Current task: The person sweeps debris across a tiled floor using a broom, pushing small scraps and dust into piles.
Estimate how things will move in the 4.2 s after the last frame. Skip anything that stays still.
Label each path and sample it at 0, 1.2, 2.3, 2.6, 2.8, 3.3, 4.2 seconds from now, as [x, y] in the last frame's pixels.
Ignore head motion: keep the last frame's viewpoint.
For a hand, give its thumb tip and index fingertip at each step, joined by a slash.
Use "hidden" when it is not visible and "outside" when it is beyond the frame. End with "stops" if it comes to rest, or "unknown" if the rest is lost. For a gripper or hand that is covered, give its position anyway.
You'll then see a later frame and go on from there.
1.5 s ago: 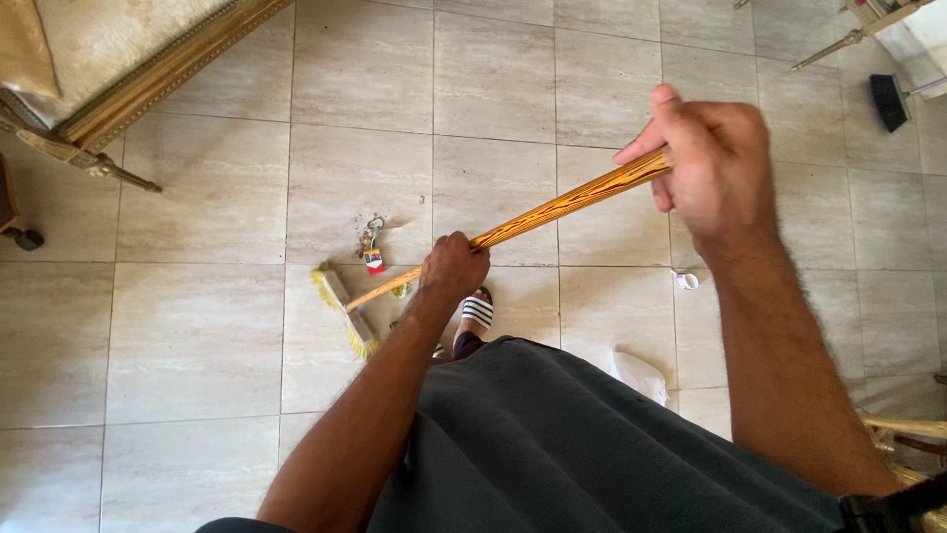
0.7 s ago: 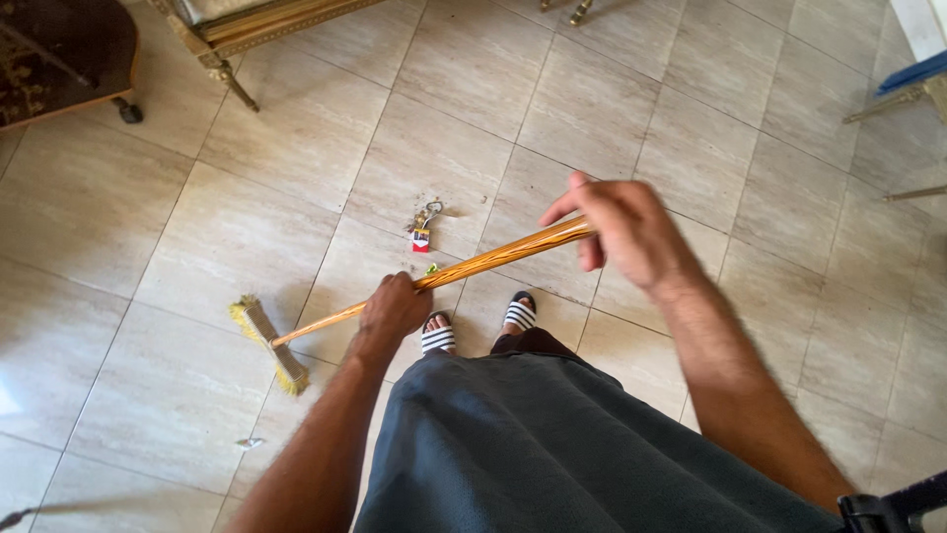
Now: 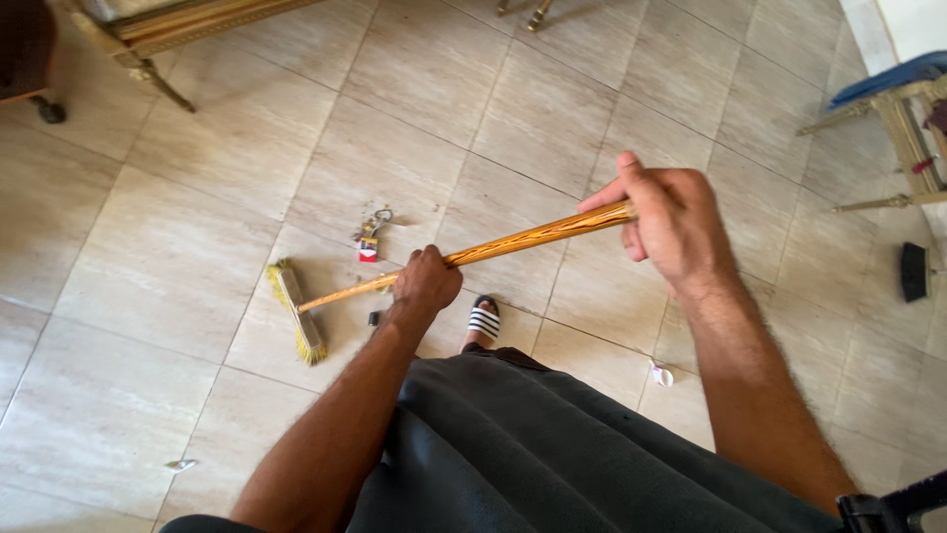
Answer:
broom with wooden handle and yellow bristles: [462, 258] [436, 266] [566, 360] [620, 464] [668, 532] outside outside
left hand: [450, 270]/[436, 264] [433, 274]/[417, 268] [538, 351]/[514, 352] [581, 438]/[552, 438] [620, 497]/[592, 498] outside outside
right hand: [627, 164]/[595, 209] [575, 179]/[556, 225] [777, 217]/[730, 265] [827, 355]/[766, 376] [863, 431]/[808, 446] outside outside

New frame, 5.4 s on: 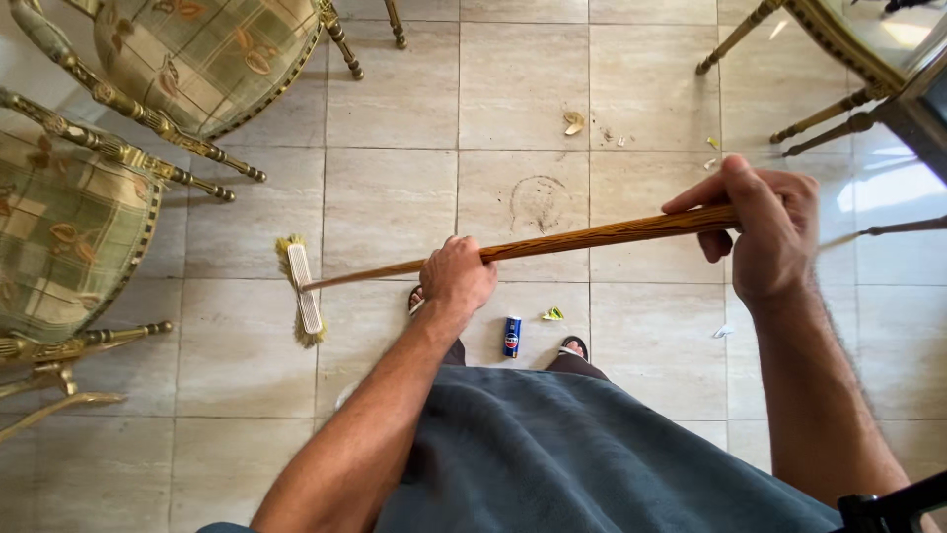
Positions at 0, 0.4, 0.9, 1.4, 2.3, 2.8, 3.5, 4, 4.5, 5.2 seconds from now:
broom with wooden handle and yellow bristles: [500, 253] [576, 240] [636, 210] [671, 116] [684, 34] outside outside outside outside outside
left hand: [496, 265]/[473, 257] [566, 250]/[542, 245] [627, 225]/[600, 220] [657, 137]/[632, 132] [684, 116]/[681, 115] [670, 71]/[673, 55] outside outside outside outside
right hand: [737, 158]/[681, 205] [854, 129]/[792, 193] outside/[883, 148] outside [914, 155]/[901, 163] [781, 96]/[785, 143] [704, 51]/[715, 85] [696, 19]/[703, 51] [691, 39]/[698, 70] [720, 110]/[727, 146]

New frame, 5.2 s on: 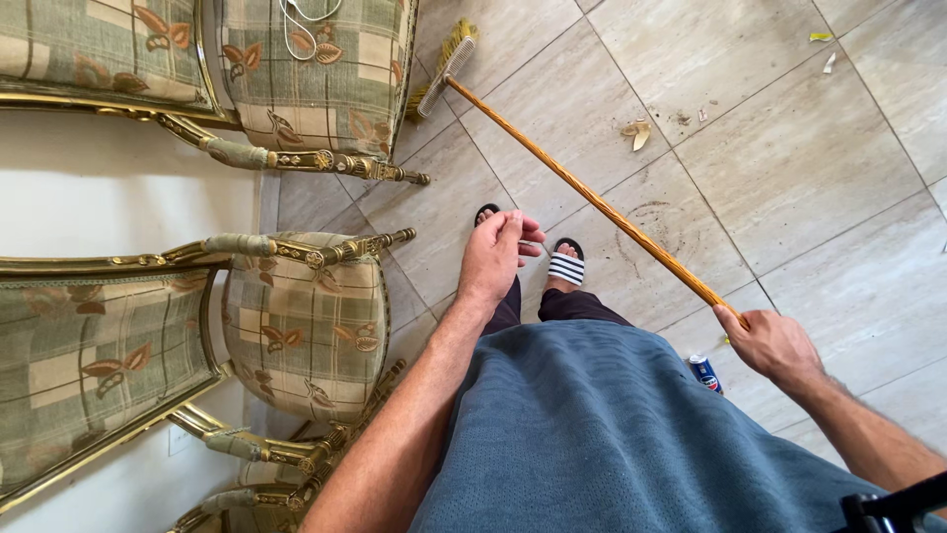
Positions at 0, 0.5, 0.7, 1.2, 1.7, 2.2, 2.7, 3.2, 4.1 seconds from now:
broom with wooden handle and yellow bristles: [570, 179] [560, 122] [574, 123] [556, 157] [600, 204] [584, 189] [524, 165] [598, 224] [487, 201]
left hand: [515, 215]/[533, 229] [535, 220]/[552, 235] [535, 224]/[550, 238] [522, 223]/[540, 242] [517, 222]/[534, 235] [514, 226]/[532, 240] [513, 225]/[530, 239] [532, 219]/[549, 234] [535, 205]/[543, 221]
right hand: [716, 312]/[739, 345] [685, 217]/[699, 246] [694, 212]/[710, 242] [702, 231]/[737, 256] [791, 308]/[832, 349] [756, 303]/[788, 348] [658, 243]/[688, 285] [782, 322]/[810, 361] [641, 340]/[653, 379]

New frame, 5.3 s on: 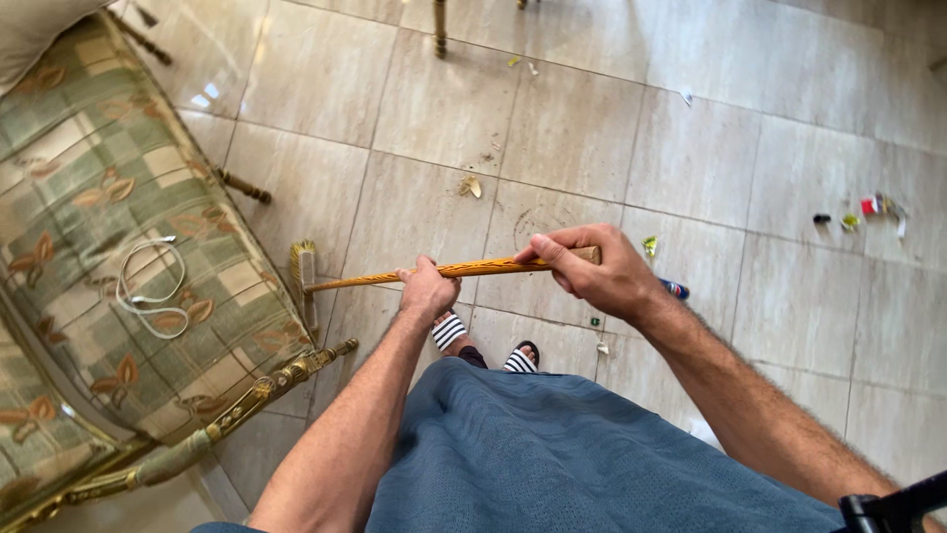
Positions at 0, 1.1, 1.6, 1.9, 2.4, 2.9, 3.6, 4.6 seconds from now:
broom with wooden handle and yellow bristles: [450, 271] [556, 264] [527, 258] [565, 236] [498, 230] [448, 232] [462, 173] [485, 116]
left hand: [457, 277]/[426, 263] [524, 275]/[512, 274] [508, 271]/[487, 264] [554, 254]/[531, 255] [500, 245]/[476, 245] [455, 250]/[441, 245] [469, 202]/[460, 209] [496, 157]/[483, 162]
right hand: [538, 244]/[524, 263] [692, 242]/[663, 259] [642, 232]/[618, 251] [715, 168]/[685, 215] [647, 162]/[614, 209] [554, 168]/[531, 204] [629, 50]/[588, 117] outside/[598, 40]

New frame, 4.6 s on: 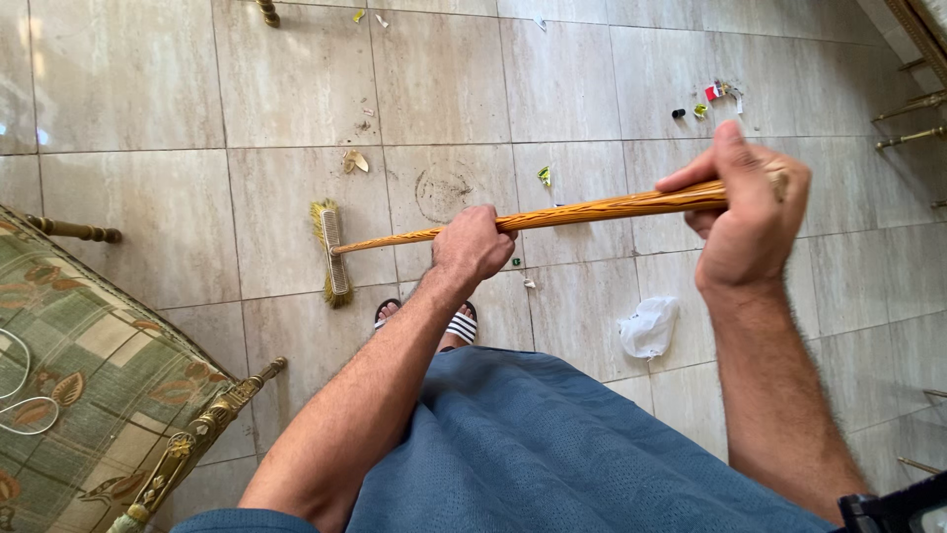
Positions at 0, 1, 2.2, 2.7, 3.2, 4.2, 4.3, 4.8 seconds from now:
broom with wooden handle and yellow bristles: [518, 222] [496, 212] [585, 346] [665, 358] [707, 406] [454, 504] [428, 502] [433, 463]
left hand: [511, 236]/[493, 236] [492, 226]/[470, 219] [549, 329]/[533, 319] [616, 333]/[598, 325] [650, 370]/[632, 371] [487, 423]/[477, 442] [462, 441]/[455, 445] [479, 418]/[467, 417]
right hand: [727, 130]/[678, 189] [682, 120]/[630, 183] [779, 339]/[728, 359] outside/[865, 359] outside/[915, 394] [620, 364]/[607, 393] [584, 371]/[577, 394] [610, 357]/[597, 385]

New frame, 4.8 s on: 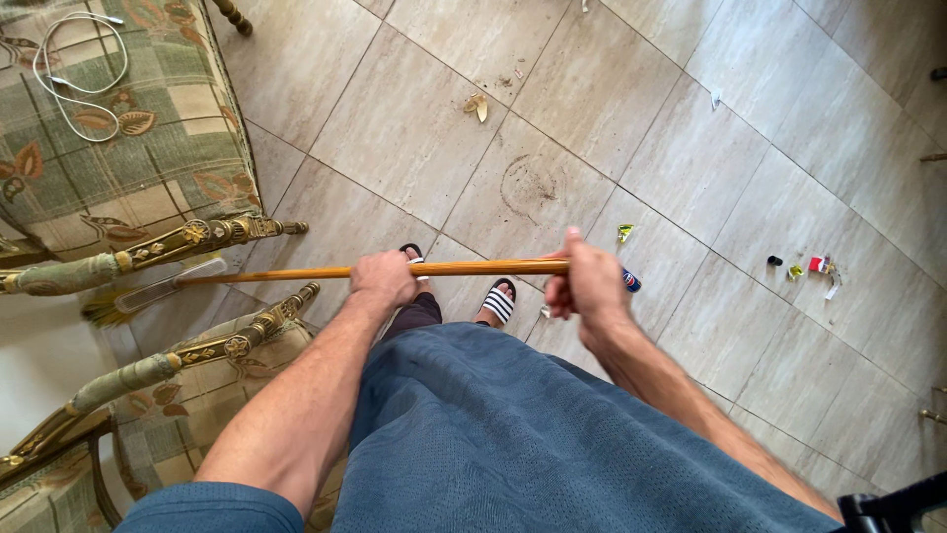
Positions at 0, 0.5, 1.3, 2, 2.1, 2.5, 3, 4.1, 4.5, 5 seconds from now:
broom with wooden handle and yellow bristles: [343, 272] [406, 274] [384, 285] [346, 296] [330, 303] [426, 284] [519, 276] [540, 273] [656, 273] [565, 327]
left hand: [409, 279]/[398, 277] [470, 277]/[457, 282] [439, 284]/[431, 277] [410, 289]/[398, 289] [391, 302]/[380, 297] [475, 286]/[465, 283] [572, 286]/[555, 282] [593, 271]/[571, 272] [636, 272]/[613, 256] [556, 329]/[526, 322]
right hand: [575, 231]/[547, 263] [714, 201]/[664, 242] [620, 222]/[598, 251] [572, 238]/[552, 266] [543, 252]/[523, 279] [674, 244]/[648, 272] [851, 269]/[804, 297] [887, 226]/[831, 263] outside/[910, 300] [807, 245]/[743, 298]

